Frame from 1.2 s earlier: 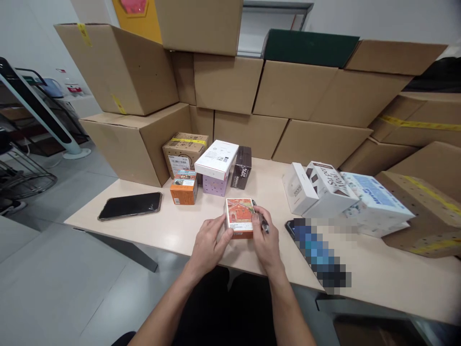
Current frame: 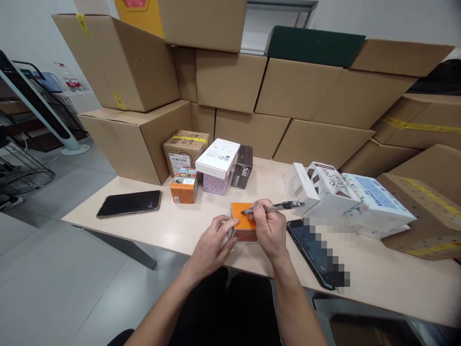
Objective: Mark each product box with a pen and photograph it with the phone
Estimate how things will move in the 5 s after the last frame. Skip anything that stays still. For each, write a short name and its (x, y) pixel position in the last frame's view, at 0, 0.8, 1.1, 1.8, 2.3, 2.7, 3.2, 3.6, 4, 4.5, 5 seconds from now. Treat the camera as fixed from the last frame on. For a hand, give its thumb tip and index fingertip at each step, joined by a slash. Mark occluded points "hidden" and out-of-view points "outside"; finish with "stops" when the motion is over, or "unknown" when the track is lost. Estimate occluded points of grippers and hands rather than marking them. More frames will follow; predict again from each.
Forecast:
small orange product box: (244, 221) (244, 221) (249, 221) (256, 209) stops
black pen: (273, 208) (272, 209) (303, 220) (268, 234) (264, 238) stops
rugged black phone: (316, 253) (316, 253) (316, 253) (316, 253) (311, 246) (303, 236) (269, 227) (267, 227) (267, 224) (313, 240) (322, 252)
left hand: (234, 239)/(238, 219) (233, 239)/(238, 220) (233, 237)/(237, 217) (237, 224)/(234, 201) (235, 230)/(238, 213) (247, 244)/(259, 225) (245, 242)/(247, 213) (244, 242)/(246, 213) (244, 242)/(244, 211) (239, 237)/(234, 208) (238, 233)/(233, 205)
right hand: (257, 203)/(251, 211) (253, 205)/(249, 215) (282, 205)/(275, 201) (271, 228)/(263, 216) (306, 256)/(322, 240) (291, 248)/(322, 229) (259, 241)/(287, 218) (259, 240)/(287, 217) (258, 238)/(285, 215) (298, 249)/(328, 233) (315, 263)/(333, 247)

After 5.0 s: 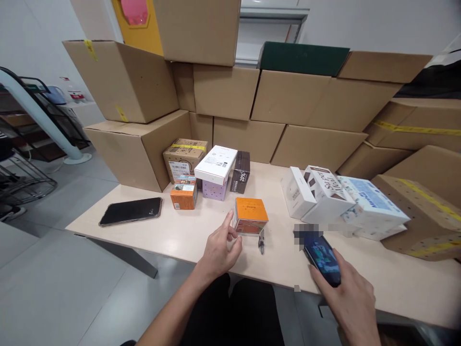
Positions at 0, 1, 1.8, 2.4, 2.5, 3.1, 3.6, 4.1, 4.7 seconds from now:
small orange product box: (251, 215) (248, 215) (273, 195) (277, 198) stops
dark brown snack box: (241, 172) (241, 172) (241, 172) (241, 167) (243, 169) (244, 217) (238, 222) (240, 217) (244, 219)
left hand: (237, 238)/(231, 211) (233, 234)/(237, 217) (232, 234)/(234, 217) (232, 234)/(235, 219) (232, 235)/(235, 219) (210, 220)/(204, 207) (210, 219)/(212, 208) (209, 218)/(212, 208) (215, 231)/(210, 210)
right hand: (314, 267)/(332, 250) (251, 231)/(253, 202) (272, 190)/(276, 188) (233, 174)/(240, 165) (238, 175)/(244, 166) (270, 227)/(269, 206) (264, 225)/(271, 206) (266, 221)/(264, 213) (267, 228)/(271, 212)

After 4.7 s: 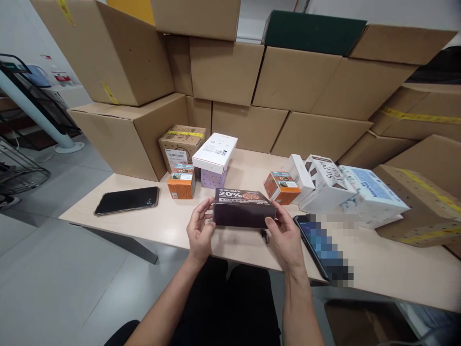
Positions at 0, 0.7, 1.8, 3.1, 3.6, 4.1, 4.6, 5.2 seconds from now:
black pen: (264, 235) (264, 235) (318, 205) (279, 186) (316, 200) (271, 237) (265, 234) (265, 234)
rugged black phone: (322, 248) (322, 248) (322, 248) (322, 248) (322, 248) (322, 248) (316, 239) (318, 245)
dark brown snack box: (243, 209) (237, 208) (244, 206) (239, 207) (242, 207) (243, 206) (244, 206) (233, 206)
left hand: (213, 220)/(209, 200) (215, 216)/(204, 196) (227, 215)/(214, 192) (227, 216)/(215, 193) (226, 215)/(214, 193) (225, 214)/(212, 193) (219, 219)/(204, 195) (239, 248)/(248, 237)
right hand: (266, 217)/(271, 201) (275, 210)/(272, 202) (310, 196)/(295, 195) (258, 186)/(256, 195) (290, 186)/(284, 187) (280, 231)/(264, 217) (303, 245)/(326, 231) (304, 250)/(332, 239)

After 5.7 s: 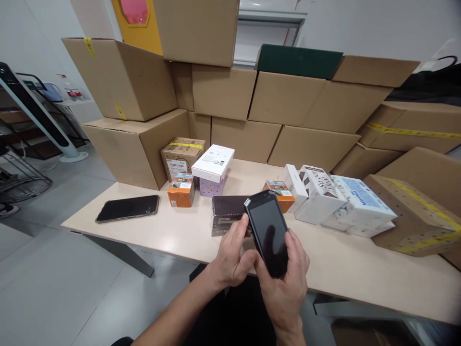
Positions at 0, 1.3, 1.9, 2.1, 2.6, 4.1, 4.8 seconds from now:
rugged black phone: (269, 234) (262, 229) (314, 239) (318, 248) (308, 240) (320, 252) (320, 252)
dark brown snack box: (230, 213) (230, 213) (230, 213) (230, 213) (239, 213) (254, 176) (260, 182)
flat white power bank box: (213, 162) (213, 162) (213, 162) (213, 162) (213, 162) (213, 162) (232, 200)
left hand: (253, 254)/(245, 217) (243, 251)/(243, 216) (202, 231)/(200, 214) (209, 225)/(207, 208) (215, 225)/(214, 207) (213, 226)/(212, 209) (191, 214)/(196, 205)
right hand: (257, 252)/(288, 232) (253, 244)/(282, 225) (301, 249)/(332, 239) (313, 255)/(333, 247) (293, 241)/(305, 222) (238, 184)/(249, 169) (252, 238)/(249, 222)

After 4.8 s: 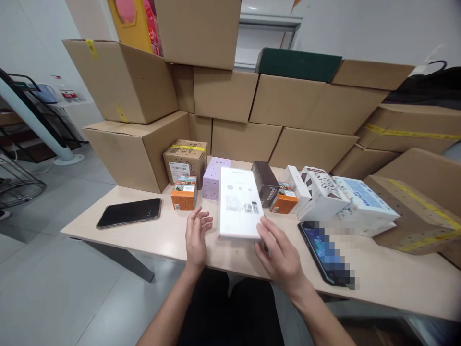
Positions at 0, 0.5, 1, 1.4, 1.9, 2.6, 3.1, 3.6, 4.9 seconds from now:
black pen: (270, 240) (270, 240) (270, 240) (270, 240) (270, 240) (270, 240) (266, 225) (276, 231) (281, 231)
flat white power bank box: (240, 203) (236, 226) (234, 224) (238, 228) (237, 225) (232, 233) (234, 233) (236, 233) (231, 230)
left hand: (196, 217)/(200, 208) (223, 232)/(211, 210) (218, 230)/(202, 205) (208, 238)/(202, 209) (208, 234)/(201, 208) (205, 243)/(205, 210) (207, 243)/(209, 211) (210, 237)/(215, 221) (255, 253)/(259, 240)
right hand: (260, 241)/(259, 225) (240, 269)/(238, 251) (250, 263)/(244, 254) (270, 244)/(274, 231) (265, 237)/(273, 218) (264, 239)/(261, 233) (268, 233)/(268, 226) (277, 234)/(271, 231) (264, 224)/(263, 223)

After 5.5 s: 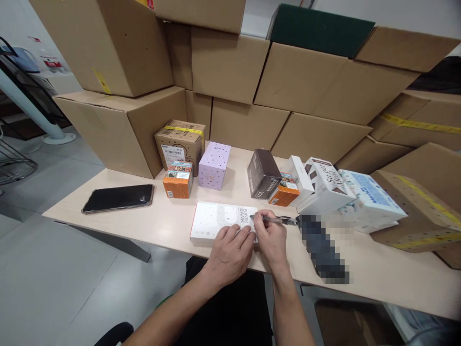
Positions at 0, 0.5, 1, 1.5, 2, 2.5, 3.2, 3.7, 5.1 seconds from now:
black pen: (274, 219) (274, 219) (288, 219) (269, 217) (268, 222) hidden hidden hidden hidden
rugged black phone: (322, 248) (322, 248) (322, 248) (322, 248) (315, 240) (279, 235) (261, 233) (260, 233) (285, 234)
left hand: (250, 244)/(254, 233) (249, 244)/(255, 233) (245, 244)/(253, 235) (242, 243)/(253, 237) (243, 245)/(253, 240) (243, 244)/(255, 230) (242, 241)/(245, 219) stops
right hand: (257, 214)/(255, 218) (257, 214)/(255, 219) (275, 220)/(275, 222) (272, 221)/(279, 221) (308, 249)/(330, 241) (271, 248)/(297, 231) (250, 244)/(277, 229) (251, 245)/(277, 230) (271, 245)/(304, 232)

